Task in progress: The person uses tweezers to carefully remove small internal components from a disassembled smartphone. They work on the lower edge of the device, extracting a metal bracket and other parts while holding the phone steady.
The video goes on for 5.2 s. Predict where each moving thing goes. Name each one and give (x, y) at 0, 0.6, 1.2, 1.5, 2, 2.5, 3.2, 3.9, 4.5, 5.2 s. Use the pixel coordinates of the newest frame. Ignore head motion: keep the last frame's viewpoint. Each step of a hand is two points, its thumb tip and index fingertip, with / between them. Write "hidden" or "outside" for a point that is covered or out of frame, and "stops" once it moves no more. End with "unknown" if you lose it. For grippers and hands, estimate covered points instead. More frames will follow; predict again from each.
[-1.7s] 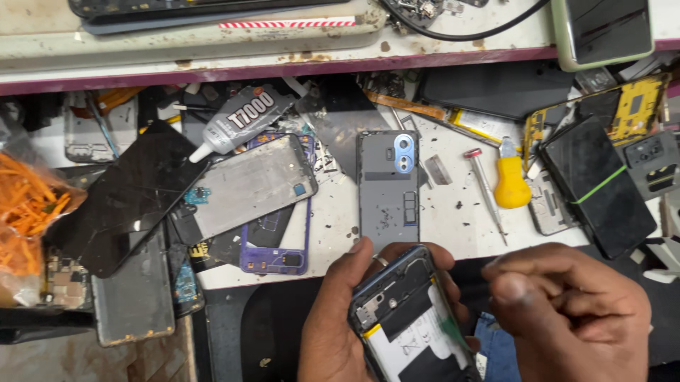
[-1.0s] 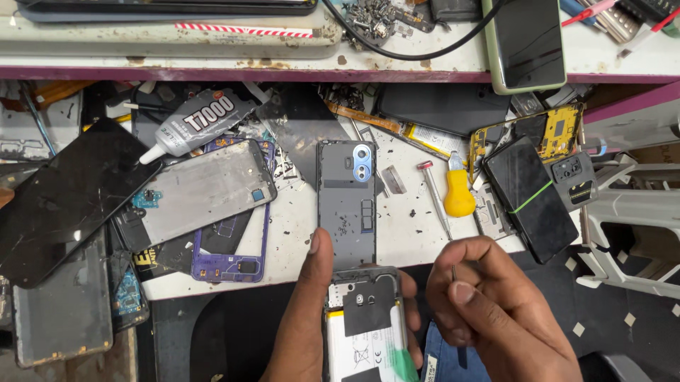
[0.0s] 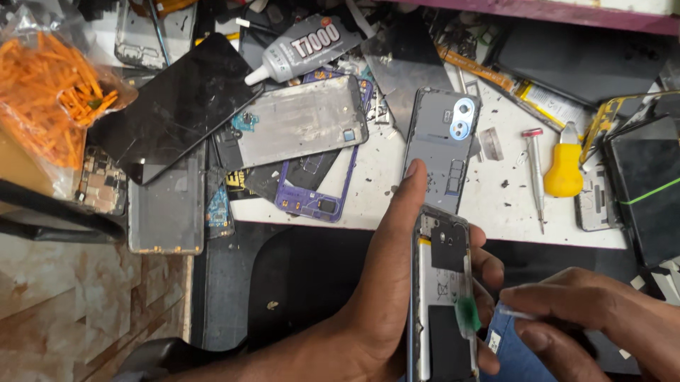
opened blue smartphone with exposed battery: (444, 313) (440, 312) (434, 302) (446, 293) (448, 283) (440, 284) (435, 289) (431, 291) (429, 287) (430, 239)
metal tweezers: (537, 317) (548, 281) (531, 221) (520, 236) (507, 256) (500, 253) (498, 249) (497, 246) (494, 246) (507, 247)
left hand: (407, 167)/(481, 239) (419, 175)/(479, 222) (418, 167)/(480, 211) (482, 214)/(495, 206) (498, 231)/(488, 235) (487, 231)/(478, 238) (481, 228)/(476, 234) (476, 231)/(473, 231) (472, 231)/(469, 233) (481, 221)/(467, 231)
right hand: (524, 321)/(511, 292) (547, 287)/(538, 264) (546, 233)/(542, 208) (536, 258)/(529, 228) (520, 269)/(508, 249) (514, 266)/(505, 251) (517, 265)/(514, 252) (512, 260)/(509, 249) (505, 254)/(504, 247) (524, 261)/(529, 250)

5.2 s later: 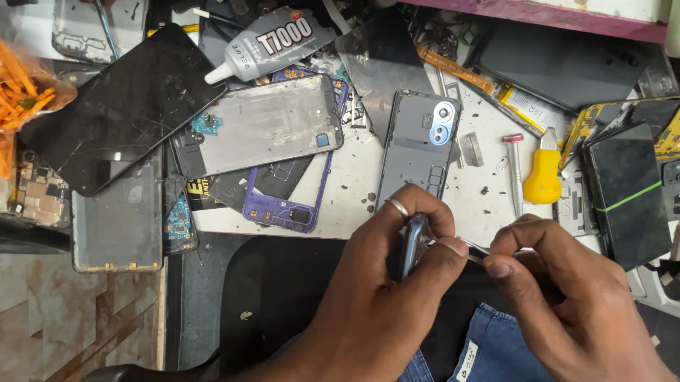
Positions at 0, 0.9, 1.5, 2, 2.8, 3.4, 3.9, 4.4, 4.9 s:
opened blue smartphone with exposed battery: (410, 260) (440, 288) (449, 299) (445, 295) (438, 290) (422, 317) (440, 299) (430, 293) (435, 294)
metal tweezers: (487, 254) (510, 275) (522, 284) (544, 282) (549, 282) (567, 286) (572, 284) (535, 293) (581, 282)
left hand: (465, 241)/(450, 250) (469, 289)/(465, 277) (470, 294)/(465, 279) (490, 300)/(477, 293) (487, 301)/(471, 300) (473, 288)/(461, 291) (503, 305)/(496, 296) (472, 293)/(463, 305) (492, 289)/(484, 299)
right hand: (503, 268)/(508, 257) (510, 305)/(525, 278) (529, 315)/(540, 288) (541, 314)/(564, 288) (522, 315)/(533, 290) (543, 320)/(556, 300) (543, 320)/(556, 289) (522, 336)/(520, 314) (563, 318)/(564, 292)

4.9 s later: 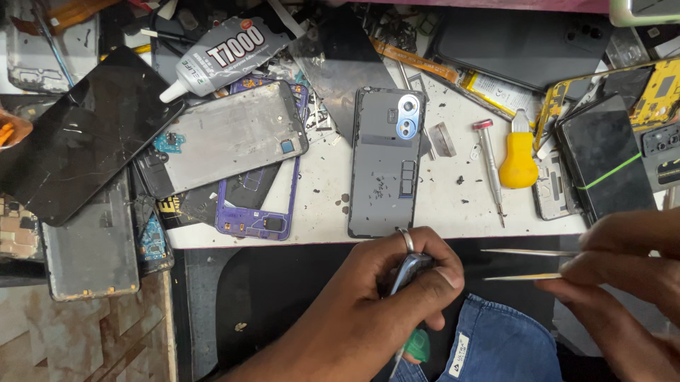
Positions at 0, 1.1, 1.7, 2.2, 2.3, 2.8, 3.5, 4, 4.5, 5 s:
opened blue smartphone with exposed battery: (402, 292) (401, 288) (395, 316) (399, 287) (400, 288) (404, 290) (399, 295) (385, 316) (404, 292) (396, 305)
metal tweezers: (558, 264) (512, 283) (546, 264) (510, 281) (509, 284) (555, 262) (518, 277) (548, 270) (556, 254) (532, 272)
left hand: (455, 282)/(452, 292) (439, 292)/(432, 306) (443, 278)/(452, 285) (444, 290)/(437, 297) (441, 291)/(434, 304) (450, 286)/(447, 305) (444, 290)/(441, 299) (433, 278)/(426, 293) (473, 291)/(465, 301) (451, 291)/(452, 294)
right hand: (544, 303)/(541, 276) (504, 319)/(497, 298) (546, 310)/(545, 277) (493, 312)/(494, 296) (489, 315)/(492, 298) (541, 292)/(535, 273) (502, 313)/(508, 296) (535, 306)/(534, 288) (546, 293)/(549, 269) (526, 329)/(513, 288)

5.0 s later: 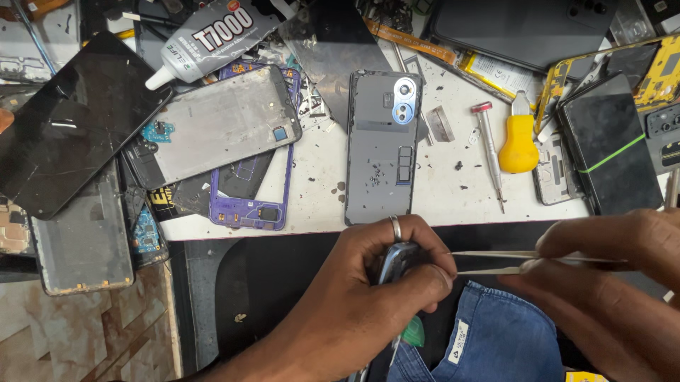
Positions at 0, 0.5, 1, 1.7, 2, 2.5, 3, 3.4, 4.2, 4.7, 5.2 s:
opened blue smartphone with exposed battery: (391, 297) (381, 309) (388, 311) (380, 317) (369, 303) (349, 295) (346, 293) (344, 295) (334, 292) stops
metal tweezers: (531, 262) (544, 255) (561, 205) (534, 208) (445, 345) (401, 367) (405, 368) (399, 367) (400, 370) (397, 372) (399, 366)
left hand: (447, 282)/(448, 285) (427, 261)/(427, 276) (451, 262)/(451, 274) (401, 193)/(437, 260) (334, 163)/(408, 206) (306, 169)/(382, 189) (313, 167)/(379, 184) (323, 175)/(388, 186) (311, 174)/(366, 180) (304, 167)/(361, 177) (306, 174)/(361, 182)
right hand: (525, 320)/(512, 278) (525, 304)/(533, 274) (544, 233)/(568, 206) (519, 229)/(544, 209) (448, 343)/(425, 320) (410, 380)/(380, 358) outside/(375, 361) outside/(372, 368) outside/(375, 353) outside/(366, 361) (376, 381)/(369, 357)

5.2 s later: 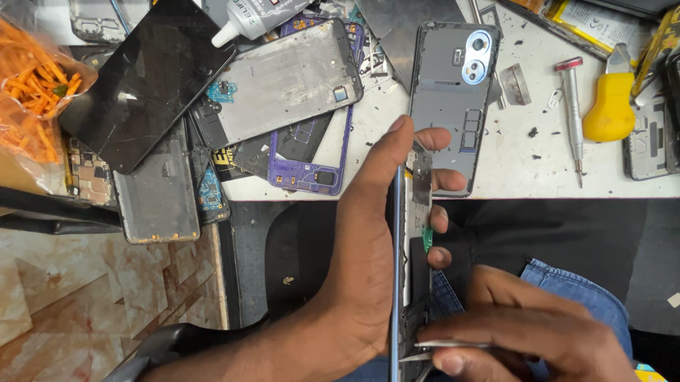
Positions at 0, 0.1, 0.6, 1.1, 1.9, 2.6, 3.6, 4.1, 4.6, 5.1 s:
metal tweezers: (473, 347) (473, 349) (468, 352) (476, 351) (489, 304) (466, 346) (462, 346) (457, 339) (462, 345) (467, 348)
left hand: (393, 131)/(446, 144) (392, 130)/(445, 144) (390, 132)/(448, 143) (391, 128)/(448, 143) (383, 132)/(442, 144) (378, 129)/(438, 144) (382, 128)/(441, 146) (381, 128)/(441, 146) (373, 126)/(443, 141) (365, 125)/(441, 135)
right hand: (446, 359)/(437, 332) (450, 365)/(438, 335) (447, 361)/(442, 334) (446, 370)/(437, 343) (473, 320)/(460, 287) (466, 361)/(456, 336) (472, 359)/(468, 331) (469, 350)/(464, 324) (469, 357)/(462, 329) (472, 360)/(467, 332)

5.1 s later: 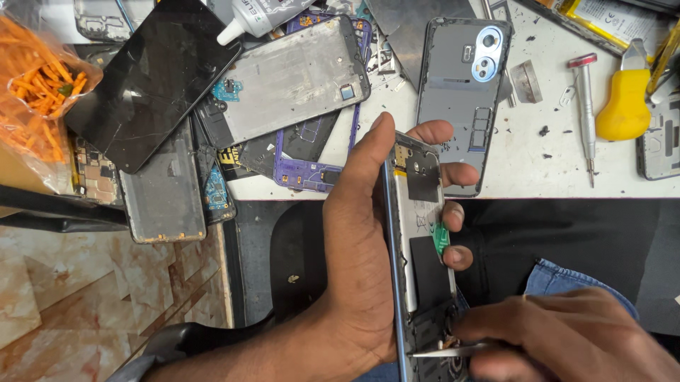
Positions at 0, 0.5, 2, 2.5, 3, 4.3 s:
opened blue smartphone with exposed battery: (424, 263) (424, 262) (432, 269) (434, 274) (434, 278) (431, 271)
metal tweezers: (473, 349) (478, 352) (461, 348) (456, 340) (467, 335) (469, 340)
left hand: (372, 125)/(447, 135) (369, 124)/(447, 135) (392, 129)/(472, 145) (402, 138)/(474, 155) (401, 142)/(471, 161) (406, 139)/(465, 156)
right hand: (478, 361)/(473, 333) (481, 368)/(481, 338) (467, 348)/(452, 328) (470, 334)/(460, 322) (472, 349)/(460, 326) (476, 363)/(459, 335)

